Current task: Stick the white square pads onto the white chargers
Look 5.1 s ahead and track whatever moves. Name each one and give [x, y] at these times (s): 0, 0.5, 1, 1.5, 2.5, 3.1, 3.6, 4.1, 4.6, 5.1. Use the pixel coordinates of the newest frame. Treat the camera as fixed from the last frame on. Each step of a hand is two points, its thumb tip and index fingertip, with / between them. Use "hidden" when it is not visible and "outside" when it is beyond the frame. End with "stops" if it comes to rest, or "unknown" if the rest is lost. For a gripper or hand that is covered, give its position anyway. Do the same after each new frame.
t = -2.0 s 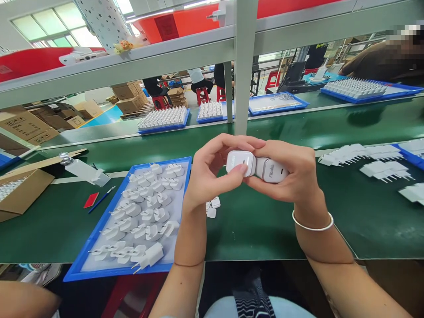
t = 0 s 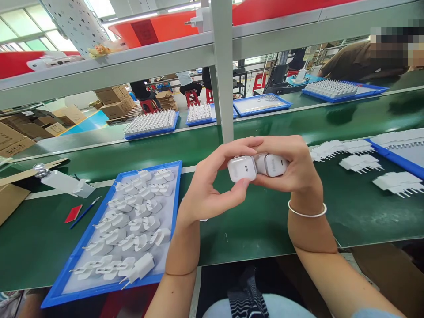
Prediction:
white charger: [242, 169] [248, 166] [249, 167] [253, 171] [245, 161] [199, 138] [219, 157] [225, 163] [226, 163] [230, 168]
white charger: [272, 165] [274, 163] [274, 163] [274, 164] [265, 162] [219, 172] [225, 189] stops
white square pad: [242, 169] [247, 166] [251, 167] [256, 172] [248, 161] [202, 135] [224, 157] [232, 164] [234, 163] [241, 169]
left hand: [254, 184]/[262, 157] [247, 189]/[259, 150] [246, 187]/[261, 153] [251, 191]/[257, 164] [239, 168]/[248, 148] [210, 154]/[202, 128] [238, 179]/[227, 147] [240, 184]/[235, 153] [243, 182]/[239, 153] [245, 188]/[245, 164]
right hand: [246, 175]/[246, 166] [244, 179]/[249, 164] [247, 180]/[247, 164] [253, 184]/[246, 167] [238, 178]/[242, 161] [216, 173]/[216, 168] [236, 151]/[231, 142] [236, 175]/[232, 157] [238, 170]/[239, 159] [238, 173]/[252, 168]

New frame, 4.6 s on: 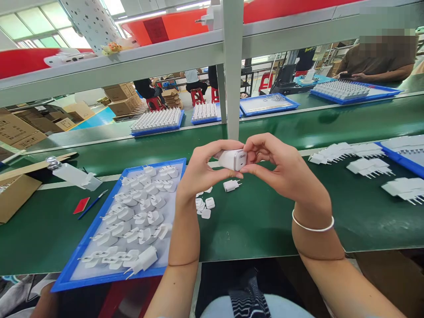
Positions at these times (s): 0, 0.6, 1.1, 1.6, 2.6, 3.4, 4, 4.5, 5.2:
white charger: [232, 160] [236, 166] [227, 174] [188, 147] [225, 164] [226, 163] [227, 163] [228, 164] [231, 165]
white square pad: [240, 161] [246, 167] [236, 178] [275, 223] [239, 166] stops
left hand: [248, 180]/[246, 151] [250, 186]/[251, 162] [237, 199]/[246, 168] [203, 168]/[195, 139] [240, 190]/[244, 157] [242, 189]/[244, 156] [242, 187]/[247, 157] [243, 188]/[250, 159] [244, 188]/[251, 158]
right hand: [243, 168]/[246, 157] [244, 171]/[258, 166] [242, 179]/[248, 190] [266, 215]/[267, 232] [240, 171]/[238, 155] [239, 170]/[239, 155] [235, 173]/[251, 158] [235, 175]/[252, 164] [235, 173]/[258, 160]

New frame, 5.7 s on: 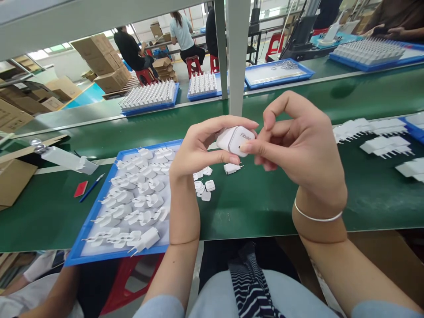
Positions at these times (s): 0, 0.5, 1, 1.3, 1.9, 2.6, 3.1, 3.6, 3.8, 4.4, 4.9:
white charger: [232, 140] [227, 146] [222, 143] [218, 143] [224, 157] [164, 177] hidden hidden hidden hidden hidden
white charger: [231, 168] [231, 168] [231, 168] [231, 168] [231, 168] [231, 168] [231, 168] [230, 176] [230, 186] [212, 205] [167, 184]
white square pad: [242, 141] [228, 146] [223, 143] [218, 141] [225, 157] hidden hidden hidden hidden hidden hidden
left hand: [245, 167]/[253, 130] [226, 169]/[244, 138] [243, 158]/[243, 142] [236, 136]/[238, 144] [223, 132]/[235, 153] [175, 183]/[170, 170] [178, 196]/[173, 193] [216, 233]/[220, 230] [216, 225]/[218, 219] [218, 221]/[208, 207] [218, 225]/[220, 219]
right hand: [244, 144]/[269, 134] [269, 115]/[258, 138] [257, 120]/[253, 134] [261, 115]/[247, 134] [322, 88]/[286, 125] [312, 97]/[303, 106] [310, 115]/[308, 122] [229, 178]/[227, 171] [233, 189]/[225, 179] [214, 204]/[208, 192] [166, 192]/[164, 188]

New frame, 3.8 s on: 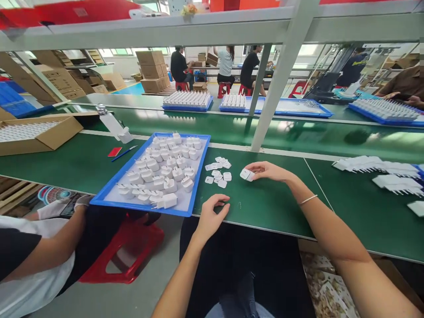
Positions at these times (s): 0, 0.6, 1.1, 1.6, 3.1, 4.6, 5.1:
white charger: [248, 175] [232, 182] [193, 161] [193, 160] hidden hidden hidden
white charger: [168, 201] [168, 201] [168, 201] [176, 203] [183, 207] stops
left hand: [228, 205]/[230, 201] [231, 202]/[226, 186] [229, 206]/[233, 202] [174, 208]/[169, 204] [162, 205]/[141, 190] [154, 205]/[157, 191] [158, 179]/[165, 181]
right hand: [250, 178]/[242, 172] [232, 183]/[227, 175] [189, 168]/[187, 166] [188, 161]/[189, 160] [186, 172]/[189, 159] [172, 189]/[177, 185] [167, 182]/[171, 187]

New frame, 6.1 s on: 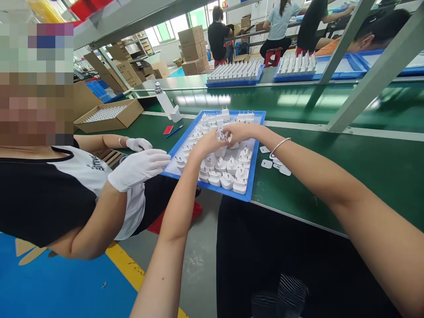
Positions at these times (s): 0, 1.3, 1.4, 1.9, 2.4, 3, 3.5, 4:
pair of white chargers: hidden hidden hidden hidden outside [339, 196] [302, 183] [305, 184]
left hand: [232, 145]/[225, 134] [329, 207]/[350, 173] [327, 208]/[350, 173] [325, 206]/[346, 175] [416, 247]/[373, 198] [339, 209]/[313, 182] [307, 194]/[293, 174] [314, 198]/[303, 178]
right hand: [231, 149]/[222, 137] outside outside outside [377, 220]/outside [310, 215]/[348, 196] [309, 194]/[299, 176] [290, 163]/[288, 157]

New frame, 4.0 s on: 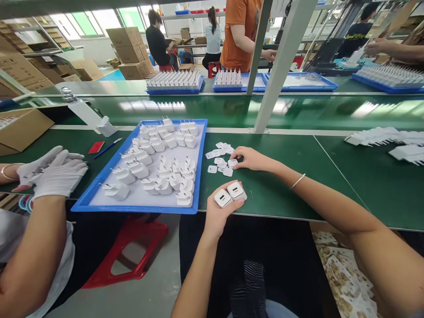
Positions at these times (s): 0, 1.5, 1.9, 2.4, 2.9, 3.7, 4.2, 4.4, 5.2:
pair of white chargers: [229, 194] [251, 182] [251, 183] [251, 183] [250, 183] [252, 185] [254, 187] [249, 182] [252, 186]
white square pad: [233, 163] [260, 177] [256, 182] [255, 183] [255, 184] [256, 187] [259, 189] [253, 185] [260, 187]
white square pad: hidden [251, 170] [251, 170] [251, 170] [251, 170] [251, 170] [256, 174] [255, 170] [251, 190]
left hand: [246, 200]/[238, 183] [258, 194]/[255, 177] [258, 194]/[255, 177] [259, 195]/[256, 178] [259, 196]/[256, 178] [264, 198]/[262, 178] [265, 202]/[262, 182] [261, 200]/[256, 178] [266, 199]/[260, 184]
right hand: [232, 169]/[231, 163] [261, 185]/[255, 175] [257, 188]/[250, 181] [257, 192]/[251, 181] [257, 191]/[250, 182] [255, 184]/[248, 169] [258, 172]/[261, 177] [258, 169]/[254, 163] [254, 196]/[248, 186]

